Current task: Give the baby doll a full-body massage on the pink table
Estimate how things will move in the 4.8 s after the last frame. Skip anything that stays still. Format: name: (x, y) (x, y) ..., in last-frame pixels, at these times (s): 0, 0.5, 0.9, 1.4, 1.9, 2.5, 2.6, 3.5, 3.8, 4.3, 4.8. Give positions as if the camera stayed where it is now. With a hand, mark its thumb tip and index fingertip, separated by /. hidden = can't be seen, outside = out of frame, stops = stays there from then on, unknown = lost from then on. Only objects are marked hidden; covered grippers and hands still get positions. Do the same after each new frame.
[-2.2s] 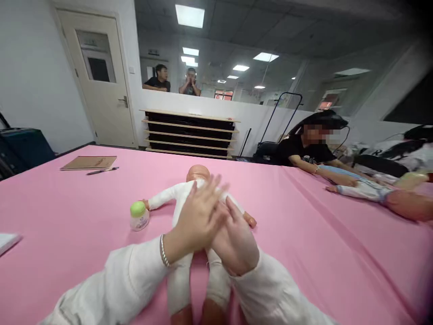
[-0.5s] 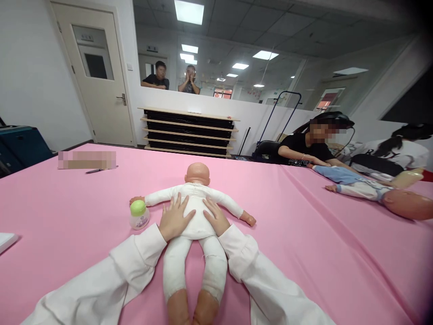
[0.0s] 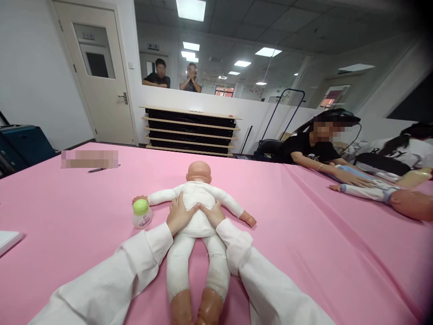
left hand: (198, 204)/(182, 192) (185, 190)/(176, 180) (200, 196)/(189, 182) (198, 189)/(190, 183) (182, 187)/(180, 189) (186, 181)/(188, 176) (189, 186)/(191, 181) (198, 207)/(198, 192) (201, 226)/(203, 205) unknown

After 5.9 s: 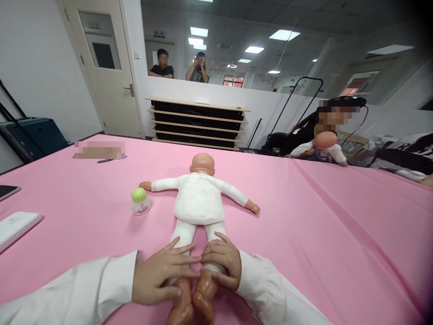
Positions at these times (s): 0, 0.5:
left hand: (184, 295)/(201, 274) (200, 213)/(209, 203)
right hand: (210, 278)/(200, 263) (201, 208)/(200, 193)

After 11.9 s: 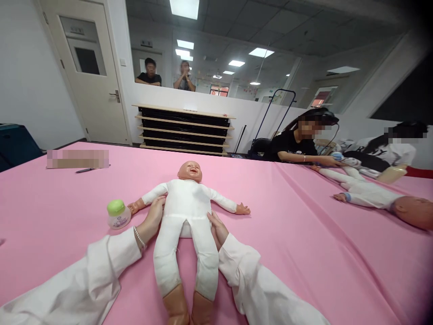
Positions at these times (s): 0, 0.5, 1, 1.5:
left hand: (171, 193)/(175, 192) (177, 214)/(183, 204) unknown

